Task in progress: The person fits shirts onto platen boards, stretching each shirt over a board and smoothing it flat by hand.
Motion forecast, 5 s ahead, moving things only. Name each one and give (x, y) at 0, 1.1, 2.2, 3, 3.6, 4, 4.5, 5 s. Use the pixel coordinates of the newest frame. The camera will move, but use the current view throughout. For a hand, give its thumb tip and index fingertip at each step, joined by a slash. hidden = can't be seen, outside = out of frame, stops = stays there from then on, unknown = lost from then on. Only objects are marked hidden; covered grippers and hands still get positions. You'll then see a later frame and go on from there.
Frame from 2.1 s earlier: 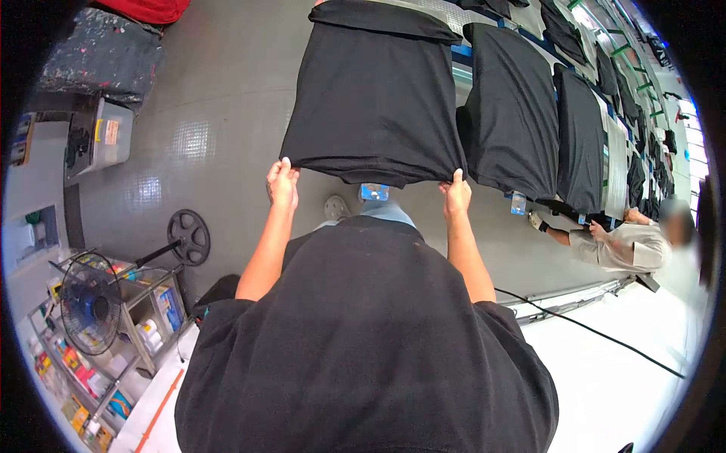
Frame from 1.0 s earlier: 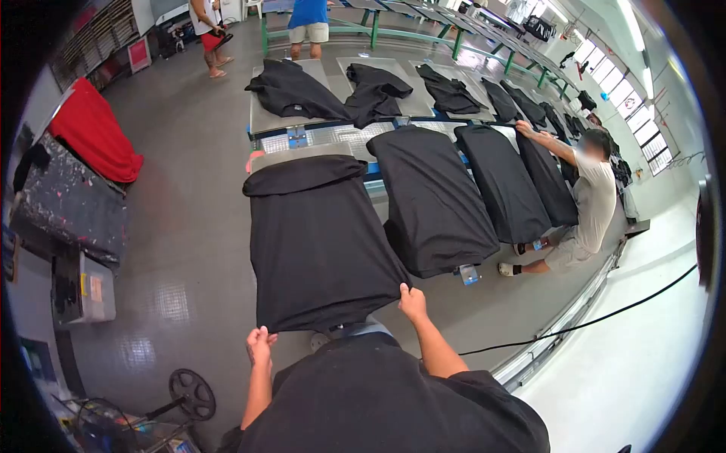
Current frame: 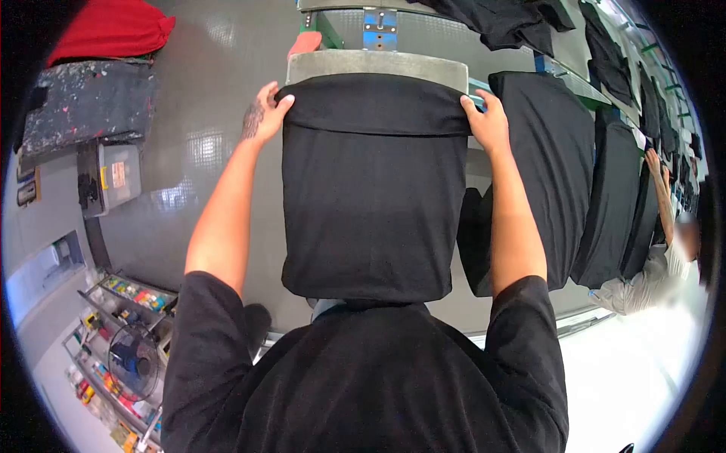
black t-shirt: (373, 187) (371, 174) (373, 202) (369, 214) (370, 216) (372, 211) (371, 205) (372, 193)
left hand: (290, 96)/(274, 84) (286, 65)/(277, 71) (285, 274)/(292, 279) (284, 272)/(288, 277) (277, 278)/(282, 281) (282, 271)/(286, 273) (288, 280)/(300, 275) (279, 265)/(283, 264)
right hand: (466, 97)/(478, 93) (465, 74)/(473, 79) (460, 278)/(446, 282) (452, 285)/(441, 295) (458, 286)/(446, 284) (450, 283)/(441, 291) (446, 286)/(438, 288) (452, 272)/(447, 280)

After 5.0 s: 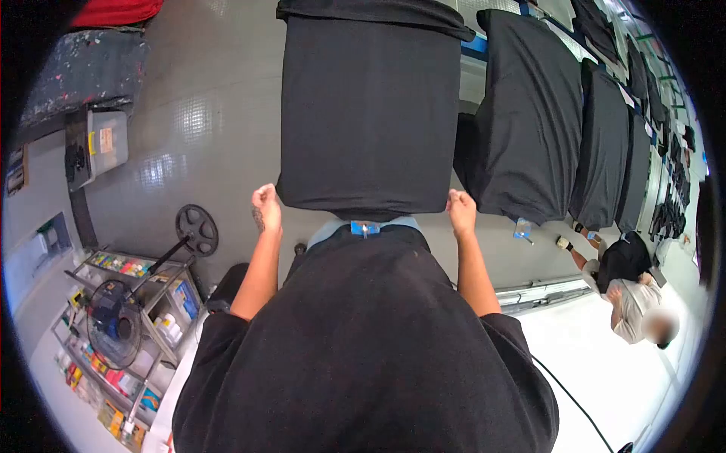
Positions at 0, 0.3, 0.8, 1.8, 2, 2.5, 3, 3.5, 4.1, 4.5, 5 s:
black t-shirt: (369, 108) (369, 104) (371, 106) (372, 111) (375, 110) (370, 105) (366, 106) (369, 101) (369, 101) (369, 101) (371, 92)
left hand: (270, 184)/(274, 184) (289, 149)/(288, 144) (292, 135)/(291, 132) (273, 122)/(276, 123) (278, 123)/(282, 125) (286, 37)/(289, 44) (291, 35)/(283, 26) (354, 123)/(354, 98) (342, 196)/(342, 172) (344, 229)/(358, 211) (360, 188)/(359, 183)
right hand: (452, 191)/(447, 200) (448, 145)/(443, 149) (446, 135)/(443, 134) (442, 144)/(437, 144) (442, 156)/(449, 150) (398, 116)/(422, 89) (406, 41)/(433, 20) (355, 171)/(364, 135) (378, 204)/(383, 180) (387, 229)/(377, 215) (386, 183)/(387, 176)

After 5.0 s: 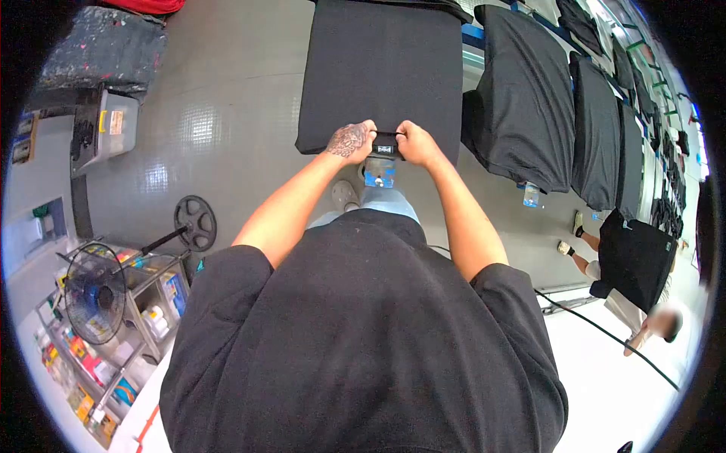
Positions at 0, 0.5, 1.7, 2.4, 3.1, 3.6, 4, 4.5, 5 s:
black t-shirt: (383, 70) (381, 74) (382, 64) (382, 53) (383, 55) (383, 59) stops
left hand: (375, 138)/(373, 137) (377, 162)/(374, 154) outside outside outside (355, 5)/outside (356, 4)/outside (383, 83)/(382, 57) (358, 201)/(369, 175)
right hand: (399, 138)/(400, 133) (401, 155)/(408, 138) outside outside outside outside (419, 2)/outside (431, 71)/(461, 62) (419, 217)/(431, 202)

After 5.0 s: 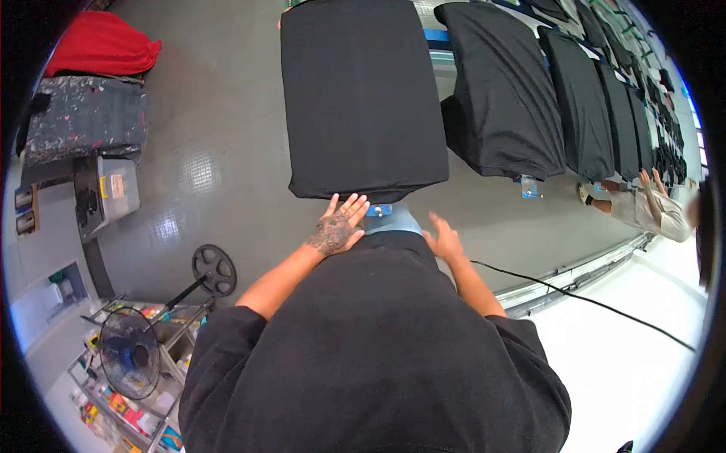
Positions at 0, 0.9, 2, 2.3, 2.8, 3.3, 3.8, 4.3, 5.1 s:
black t-shirt: (505, 93) (505, 93) (505, 93) (505, 93) (505, 93) (505, 93) (505, 93) (493, 91) (490, 113)
left hand: (362, 232)/(368, 205) (466, 228)/(473, 213) (381, 127)/(359, 110) (398, 88)/(372, 73) (470, 56)/(458, 37) (377, 120)/(350, 112) (453, 176)/(434, 170) (456, 150)/(459, 161) (481, 209)/(468, 220)
right hand: (424, 233)/(433, 215) (501, 261)/(500, 263) (524, 245)/(521, 247) (528, 233)/(525, 235) (535, 225)/(533, 227) (549, 217)/(547, 218) (558, 186)/(551, 192) (559, 159)/(549, 165) (567, 187)/(568, 200)

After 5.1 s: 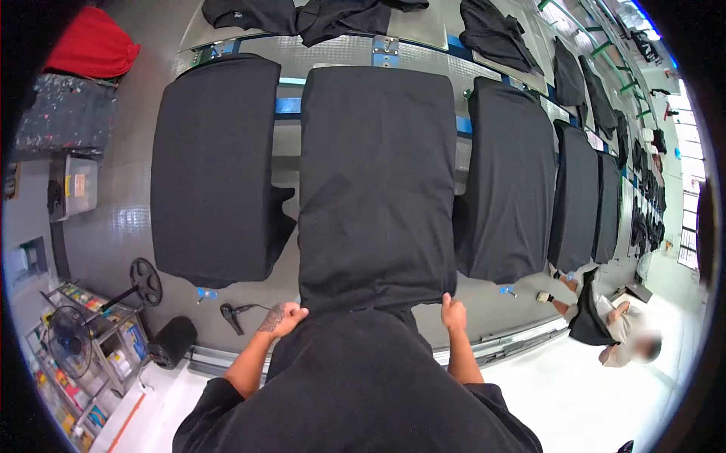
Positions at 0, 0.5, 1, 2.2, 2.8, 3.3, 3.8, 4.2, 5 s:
black t-shirt: (377, 190) (371, 181) (369, 179) (369, 170) (368, 170) (364, 174) (364, 174) (367, 164) (369, 155)
left hand: (304, 310)/(294, 316) (295, 110)/(296, 122) (301, 70)/(293, 82) (312, 52)/(306, 63) (314, 48)/(307, 57) (313, 65)/(300, 67) (293, 265)/(301, 267) (291, 264)/(290, 273) (292, 259)/(294, 266)
right hand: (451, 291)/(452, 303) (451, 125)/(461, 129) (456, 92)/(459, 103) (448, 70)/(450, 81) (445, 63)/(448, 73) (455, 79)/(455, 95) (448, 254)/(434, 257) (453, 259)/(442, 260) (449, 267)/(438, 275)

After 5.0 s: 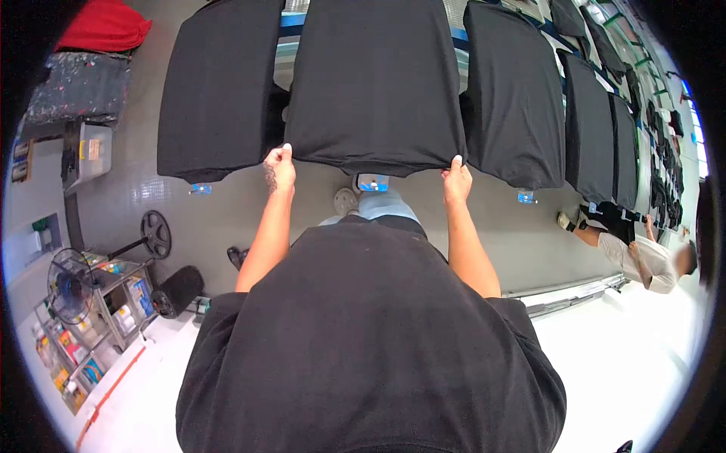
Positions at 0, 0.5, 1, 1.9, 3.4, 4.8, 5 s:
black t-shirt: (374, 77) (375, 77) (376, 86) (375, 94) (376, 75) (376, 58) (376, 58)
left hand: (288, 145)/(291, 156) (280, 151)/(285, 157) (286, 153)/(289, 159) (292, 159)/(302, 163) (308, 97)/(310, 95) (348, 92)/(337, 67) (348, 94)/(338, 68)
right hand: (458, 156)/(447, 168) (462, 160)/(449, 167) (454, 161)/(445, 171) (453, 163)/(445, 169) (444, 98)/(439, 98) (376, 119)/(379, 97) (406, 101)/(414, 79)

